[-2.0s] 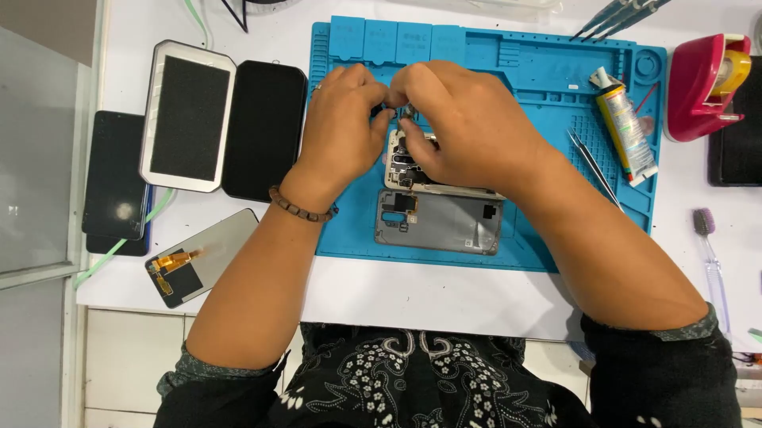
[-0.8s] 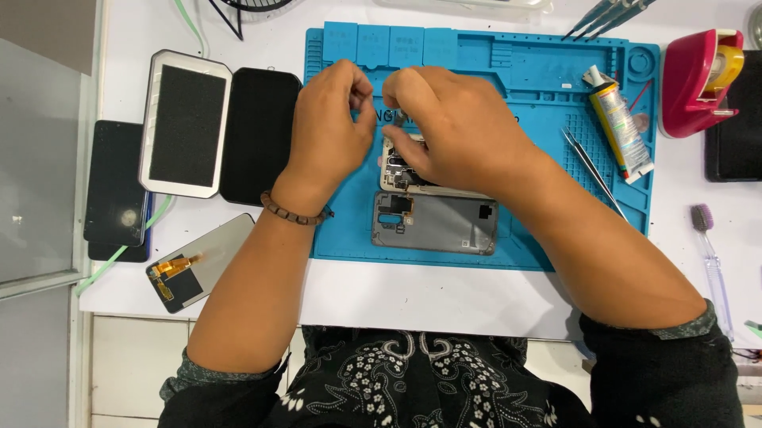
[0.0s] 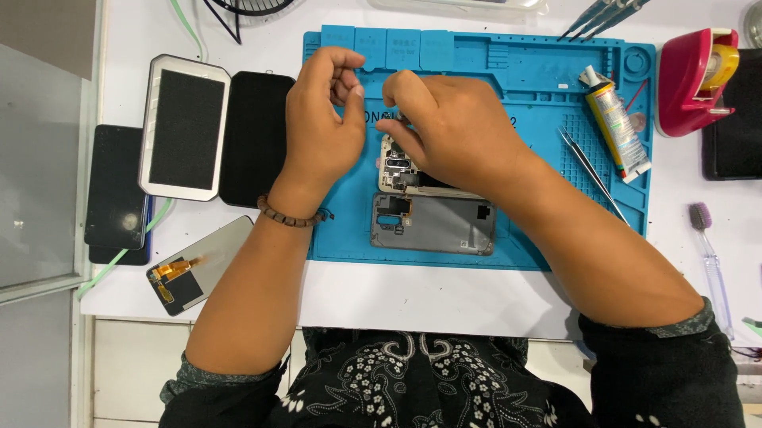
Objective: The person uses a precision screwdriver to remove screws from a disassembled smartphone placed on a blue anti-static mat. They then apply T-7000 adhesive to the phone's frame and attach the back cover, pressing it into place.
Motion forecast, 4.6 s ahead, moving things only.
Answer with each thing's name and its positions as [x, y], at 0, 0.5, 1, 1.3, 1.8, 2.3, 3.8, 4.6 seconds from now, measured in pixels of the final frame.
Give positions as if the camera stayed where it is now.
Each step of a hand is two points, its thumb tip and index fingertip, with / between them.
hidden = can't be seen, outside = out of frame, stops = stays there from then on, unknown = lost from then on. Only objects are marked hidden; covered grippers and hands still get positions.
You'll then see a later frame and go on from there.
silver precision screwdriver: [398, 114] [395, 116] [392, 114] [393, 116] [447, 58] [467, 40] [401, 120] [393, 126]
left hand: [356, 86]/[363, 64] [358, 79]/[365, 65] [372, 86]/[366, 64] [379, 85]/[366, 68] [376, 83]/[359, 61] [371, 84]/[360, 64] [372, 110]/[373, 101] [378, 116]/[377, 114]
right hand: [380, 124]/[395, 101] [383, 137]/[387, 100] [391, 126]/[382, 92] [383, 136]/[382, 94] [413, 73]/[448, 25] [434, 49]/[488, 3] [391, 137]/[392, 111] [394, 136]/[389, 113]

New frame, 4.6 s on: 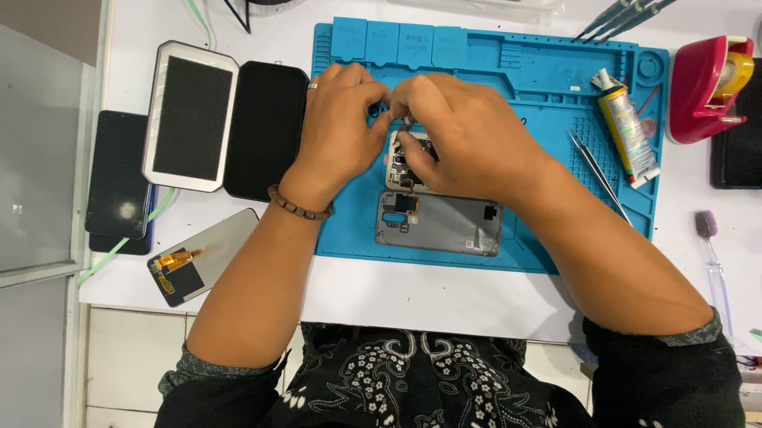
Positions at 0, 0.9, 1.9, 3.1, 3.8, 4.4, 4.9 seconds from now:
left hand: [388, 112]/[387, 110] [393, 110]/[380, 112] [367, 92]/[375, 79] [365, 82]/[375, 67] [366, 85]/[376, 67] [369, 85]/[377, 67] [376, 85]/[377, 61]
right hand: [406, 133]/[403, 109] [398, 128]/[404, 114] [386, 126]/[416, 115] [403, 132]/[408, 117] [378, 141]/[409, 110] [405, 131]/[408, 119] [396, 131]/[403, 103]

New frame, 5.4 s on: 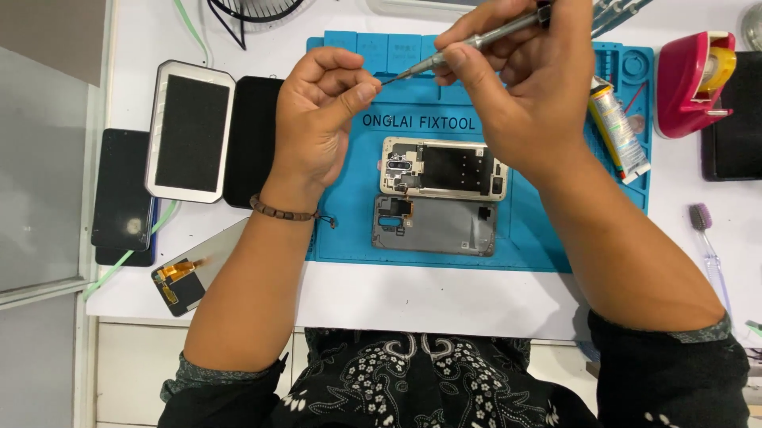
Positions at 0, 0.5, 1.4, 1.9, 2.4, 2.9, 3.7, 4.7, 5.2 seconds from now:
silver precision screwdriver: [472, 44] [459, 52] [418, 114] [410, 125] [413, 127] [407, 128] stops
left hand: [372, 86]/[358, 61] [375, 91]/[362, 66] [369, 94]/[371, 92] [372, 105]/[372, 97] [382, 119]/[383, 110] [385, 118]/[384, 120] [366, 101]/[365, 109] [361, 95]/[370, 79] [361, 97]/[371, 78]
right hand: [449, 41]/outside [435, 58]/[482, 32] [407, 133]/[412, 110] [401, 140]/[405, 119] [397, 136]/[417, 116] [396, 146]/[402, 114] [403, 147]/[404, 119] [399, 140]/[403, 125] [392, 137]/[406, 118]

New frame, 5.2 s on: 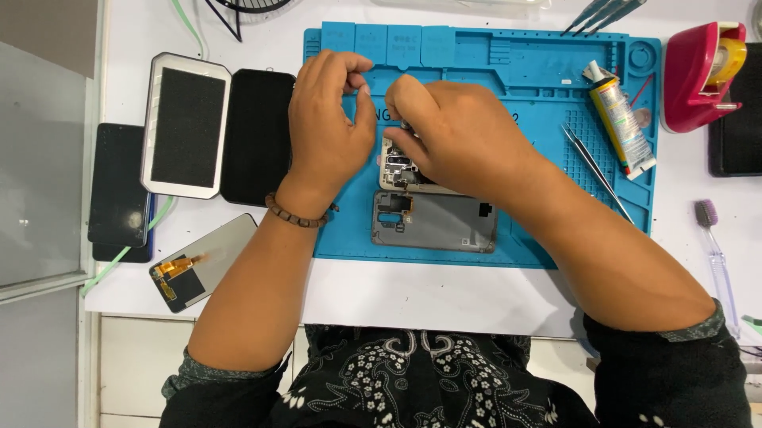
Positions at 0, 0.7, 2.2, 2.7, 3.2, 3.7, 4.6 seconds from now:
silver precision screwdriver: [405, 124] [406, 123] [463, 47] [466, 56] [438, 95] [418, 116] [420, 128]
left hand: [359, 91]/[369, 70] [361, 89]/[369, 71] [386, 91]/[373, 69] [403, 104]/[391, 87] [372, 76]/[372, 68] [375, 105]/[377, 95] [385, 116]/[388, 109]
right hand: [392, 132]/[405, 112] [402, 136]/[403, 118] [438, 60]/[487, 26] [434, 67]/[478, 38] [424, 116]/[435, 79] [409, 136]/[413, 113] [409, 127]/[426, 125]

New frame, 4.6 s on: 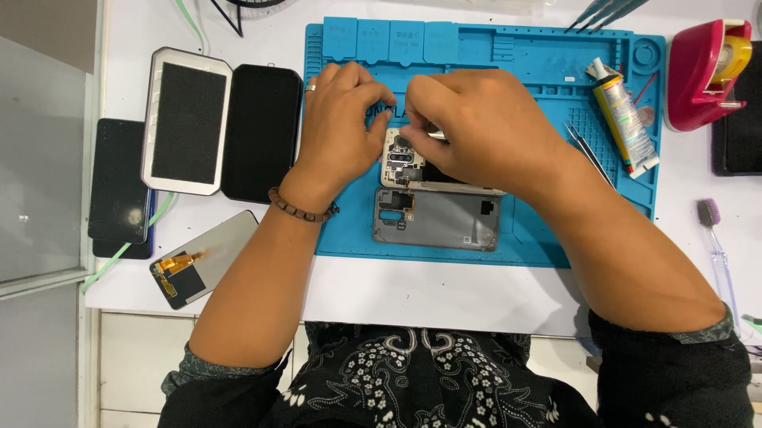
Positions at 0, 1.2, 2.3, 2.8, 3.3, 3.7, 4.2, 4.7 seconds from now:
silver precision screwdriver: [423, 125] [414, 124] [420, 122] [420, 124] [421, 125] [421, 125] [420, 121] [485, 42]
left hand: [387, 113]/[391, 106] [380, 102]/[382, 110] [376, 101]/[375, 106] [376, 99]/[380, 104] [374, 96]/[378, 91] [372, 88]/[381, 78] [381, 82]/[383, 73] [379, 80]/[369, 48]
right hand: [411, 124]/[429, 122] [402, 127]/[421, 118] [415, 131]/[416, 122] [403, 135]/[417, 115] [402, 138]/[417, 111] [405, 138]/[419, 111] [409, 147]/[414, 114] [453, 42]/[498, 25]

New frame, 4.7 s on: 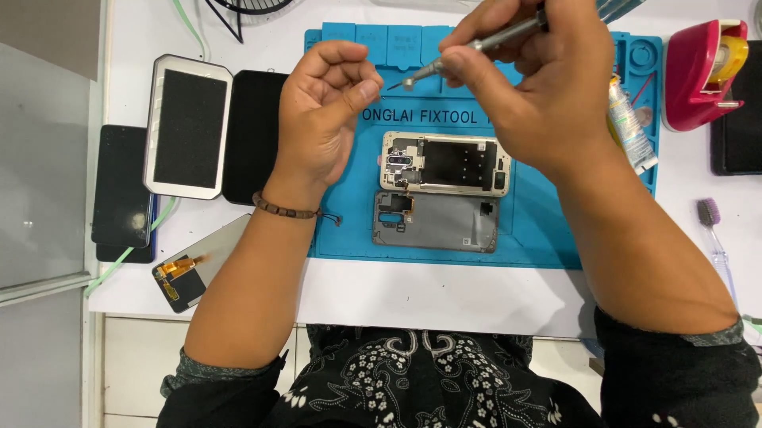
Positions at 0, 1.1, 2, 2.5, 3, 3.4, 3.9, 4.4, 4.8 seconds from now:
silver precision screwdriver: [476, 46] [455, 81] [405, 156] [422, 176] hidden hidden hidden hidden [398, 163]
left hand: [375, 84]/[363, 53] [364, 72]/[372, 52] [369, 89]/[370, 86] [373, 107]/[376, 96] [382, 106]/[386, 106] [393, 110]/[385, 104] [376, 99]/[370, 105] [361, 89]/[358, 73] [368, 84]/[363, 63]
right hand: [445, 46]/[488, 30] [423, 91]/[459, 69] [405, 167]/[399, 156] [416, 175]/[415, 176] [390, 170]/[426, 183] [433, 156]/[427, 172] [421, 165]/[417, 177] [387, 170]/[405, 165] [388, 167]/[404, 158]

